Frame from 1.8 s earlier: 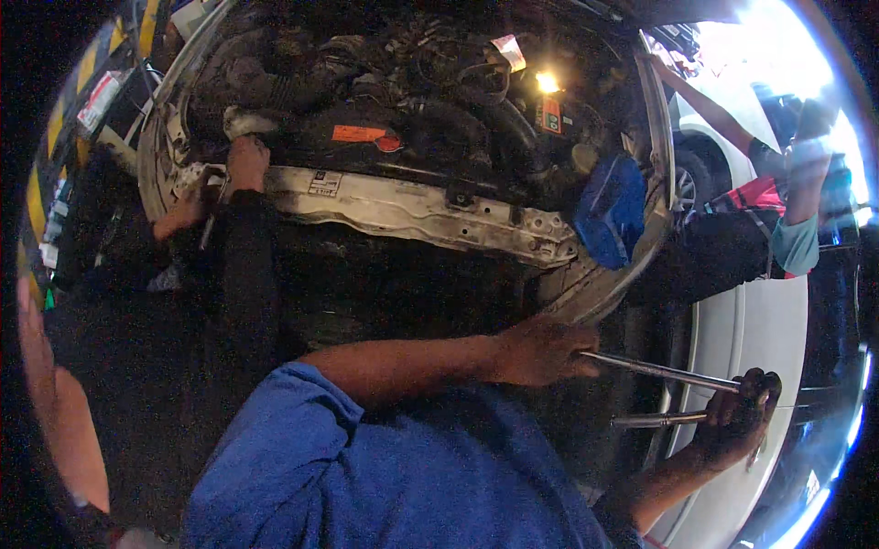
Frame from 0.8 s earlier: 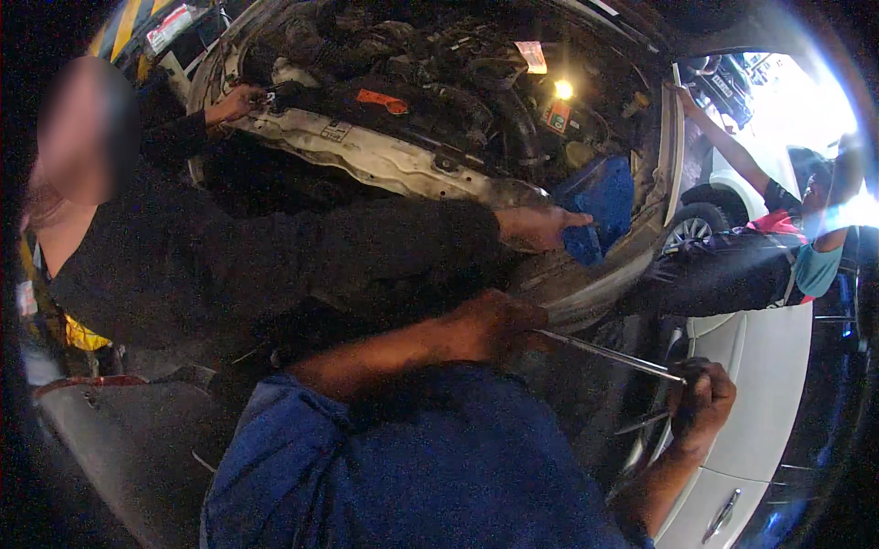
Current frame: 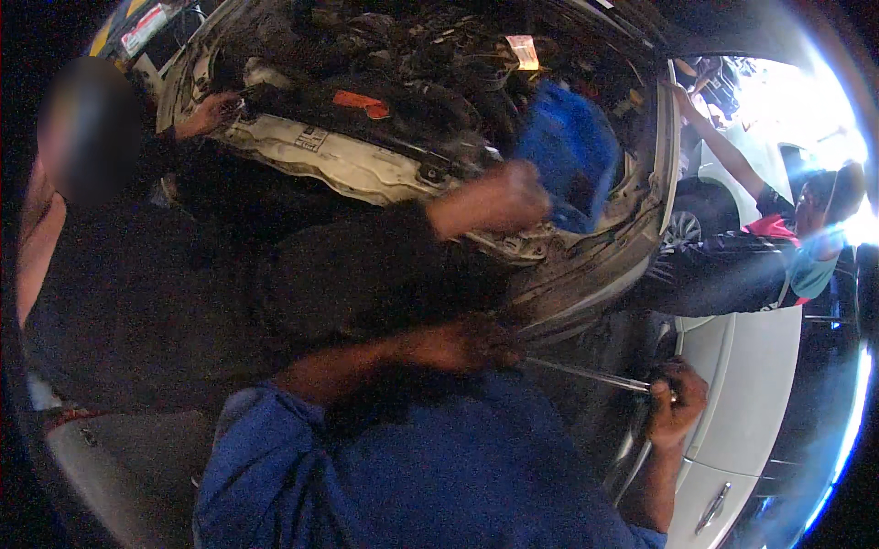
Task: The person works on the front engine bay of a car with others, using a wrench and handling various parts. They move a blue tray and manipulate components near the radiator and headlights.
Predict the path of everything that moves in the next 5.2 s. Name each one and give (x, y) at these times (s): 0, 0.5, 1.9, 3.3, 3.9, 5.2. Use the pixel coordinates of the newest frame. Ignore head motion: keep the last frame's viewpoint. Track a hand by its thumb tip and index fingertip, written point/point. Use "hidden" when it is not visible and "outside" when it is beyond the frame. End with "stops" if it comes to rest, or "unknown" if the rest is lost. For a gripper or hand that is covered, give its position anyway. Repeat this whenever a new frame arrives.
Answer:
chrome ratchet wrench with long extension: (618, 382) (603, 183) (567, 173) (563, 181) (556, 171) (561, 177)
left hand: (513, 353)/(517, 340) (539, 220)/(537, 207) (512, 221)/(511, 192) (517, 235)/(529, 189) (517, 235)/(521, 195) (519, 229)/(527, 188)
right hand: (654, 383)/(667, 367) (636, 186)/(639, 139) (604, 157)/(588, 140) (605, 138)/(576, 107) (603, 142)/(587, 117) (606, 151)/(570, 128)

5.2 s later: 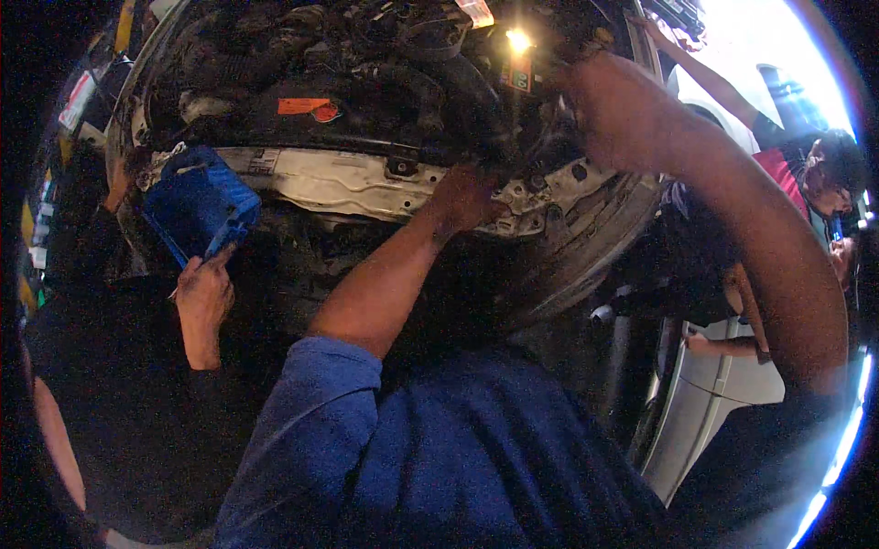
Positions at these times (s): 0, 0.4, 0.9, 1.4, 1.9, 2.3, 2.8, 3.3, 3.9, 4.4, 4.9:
chrome ratchet wrench with long extension: (549, 148) (549, 148) (551, 148) (557, 127) (571, 147) (554, 137) (563, 147) (572, 136) (570, 150) (538, 153) (564, 144)
left hand: (511, 207)/(512, 161) (508, 208)/(509, 168) (508, 210)/(506, 174) (509, 209)/(511, 171) (509, 210)/(506, 173) (508, 209)/(510, 172) (510, 211)/(508, 169) (509, 212)/(509, 170) (510, 200)/(508, 173) (504, 199)/(500, 171) (527, 195)/(534, 159)
right hand: (599, 120)/(553, 97) (588, 100)/(549, 83) (577, 110)/(573, 98) (600, 116)/(562, 89) (609, 105)/(569, 76) (598, 99)/(562, 78) (601, 116)/(574, 93) (622, 136)/(582, 108) (579, 140)/(571, 103) (570, 98)/(586, 90) (587, 147)/(584, 107)

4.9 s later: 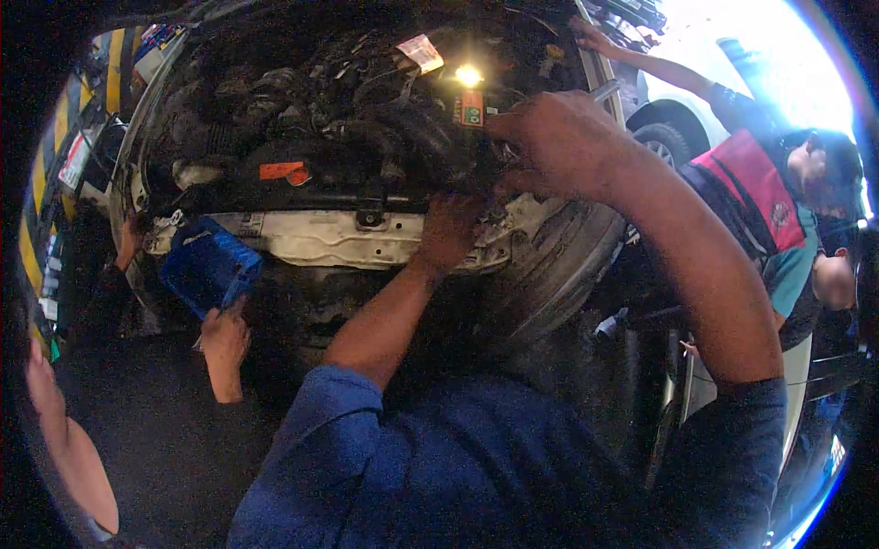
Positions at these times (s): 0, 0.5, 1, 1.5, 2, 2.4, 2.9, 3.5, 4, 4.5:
chrome ratchet wrench with long extension: (505, 172) (524, 168) (526, 170) (511, 182) (528, 167) (518, 178) (529, 175) (534, 169) (529, 159) (532, 170)
left hand: (488, 226)/(490, 189) (489, 226)/(488, 203) (485, 227)/(481, 203) (484, 225)/(481, 206) (477, 226)/(471, 209) (484, 226)/(470, 205) (485, 228)/(475, 202) (495, 223)/(491, 203) (487, 223)/(483, 199) (489, 221)/(481, 199)
right hand: (512, 174)/(504, 136) (556, 143)/(528, 129) (553, 135)/(532, 109) (554, 164)/(545, 144) (554, 141)/(540, 127) (557, 158)/(544, 142) (553, 143)/(546, 136) (567, 147)/(551, 126) (564, 138)/(545, 123) (567, 133)/(542, 114)

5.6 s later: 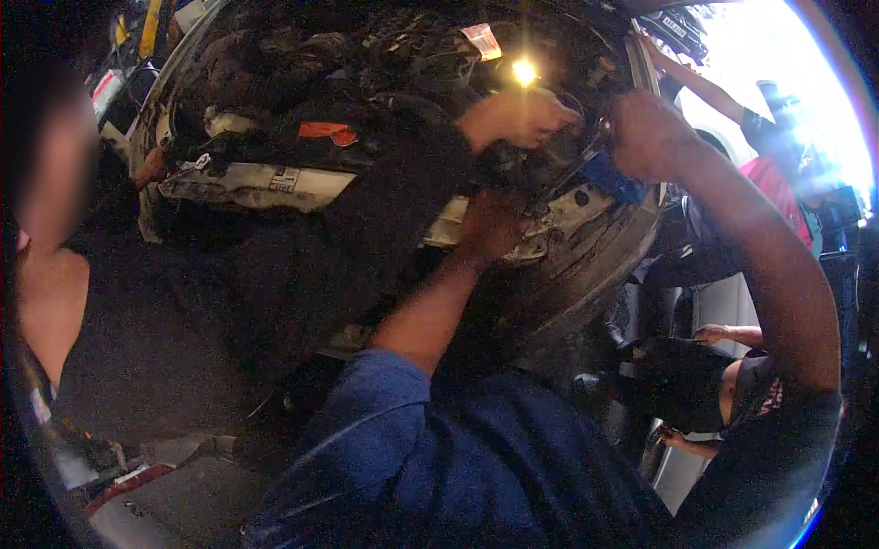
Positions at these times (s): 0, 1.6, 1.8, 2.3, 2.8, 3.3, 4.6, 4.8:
chrome ratchet wrench with long extension: (582, 162) (584, 171) (619, 142) (649, 141) (648, 172) (581, 84) (445, 88) (477, 92)
left hand: (529, 222)/(520, 193) (547, 208)/(540, 184) (631, 137)/(617, 94) (649, 177)/(627, 135) (634, 173)/(617, 148) (577, 53)/(570, 61) (452, 67)/(469, 53) (451, 67)/(464, 54)
right hand: (631, 150)/(614, 123) (633, 139)/(610, 103) (627, 138)/(612, 85) (646, 144)/(648, 121) (664, 191)/(673, 195) (628, 121)/(642, 112) (482, 128)/(484, 107) (485, 112)/(494, 103)

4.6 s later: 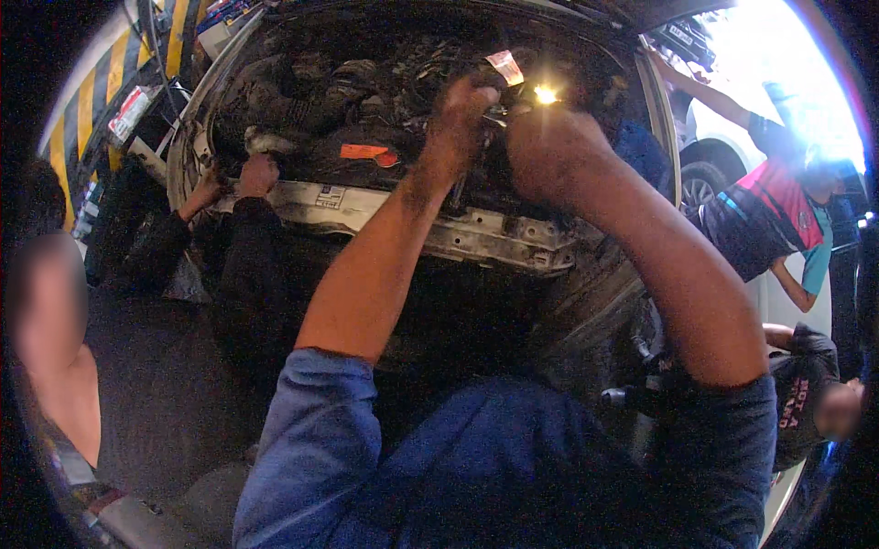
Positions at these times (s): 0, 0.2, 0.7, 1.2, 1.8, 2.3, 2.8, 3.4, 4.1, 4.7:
chrome ratchet wrench with long extension: (492, 118) (519, 122) (527, 117) (494, 119) (519, 120) (502, 120) (468, 122) (496, 110) (509, 118) (502, 118)
left hand: (499, 101)/(510, 87) (497, 101)/(505, 88) (496, 96)/(502, 91) (496, 92)/(507, 84) (493, 85)/(505, 79) (494, 92)/(502, 86) (484, 85)/(500, 86) (488, 87)/(502, 85) (501, 92)/(518, 90) (499, 91)/(517, 93)
right hand: (524, 154)/(525, 135) (526, 139)/(533, 132) (538, 135)/(540, 122) (533, 134)/(537, 129) (534, 129)/(533, 123) (538, 133)/(539, 124) (526, 138)/(528, 135) (527, 133)/(527, 125) (534, 124)/(540, 116) (528, 120)/(535, 119)

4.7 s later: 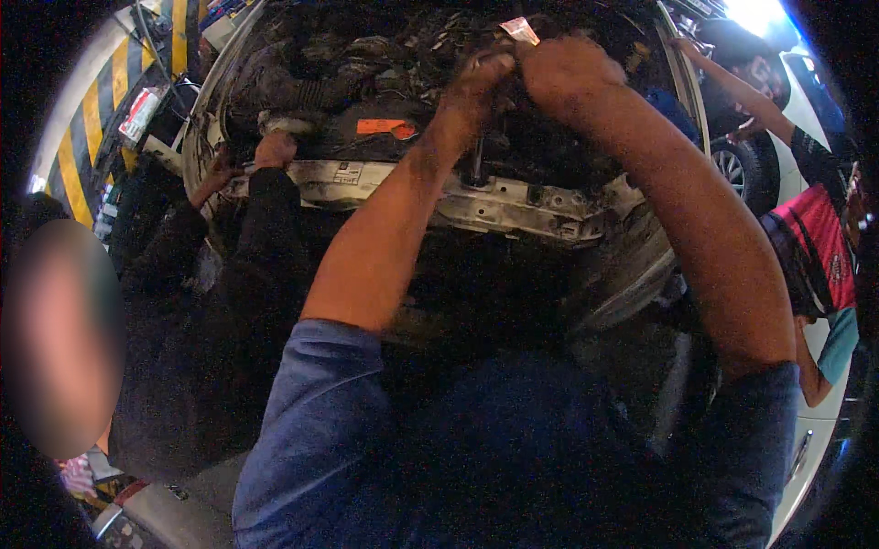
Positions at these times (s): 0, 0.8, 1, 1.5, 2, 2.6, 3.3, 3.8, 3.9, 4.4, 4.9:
chrome ratchet wrench with long extension: (505, 82) (473, 92) (478, 86) (517, 83) (485, 113) (495, 117) (474, 119) (471, 112) (475, 114) (464, 115) (497, 53)
left hand: (499, 55)/(519, 56) (484, 49)/(494, 43) (482, 45)/(498, 44) (495, 51)/(515, 51) (433, 228)/(426, 219) (436, 213)/(456, 195) (433, 213)/(454, 198) (438, 209)/(460, 198) (439, 209)/(460, 198) (446, 228)/(447, 221) (501, 55)/(484, 50)
right hand: (532, 82)/(540, 82) (535, 110)/(532, 100) (523, 97)/(532, 97) (536, 75)/(525, 60) (526, 91)/(482, 63) (540, 87)/(500, 51) (493, 71)/(450, 62) (490, 73)/(470, 67) (494, 83)/(458, 70) (485, 85)/(412, 50) (494, 78)/(455, 21)

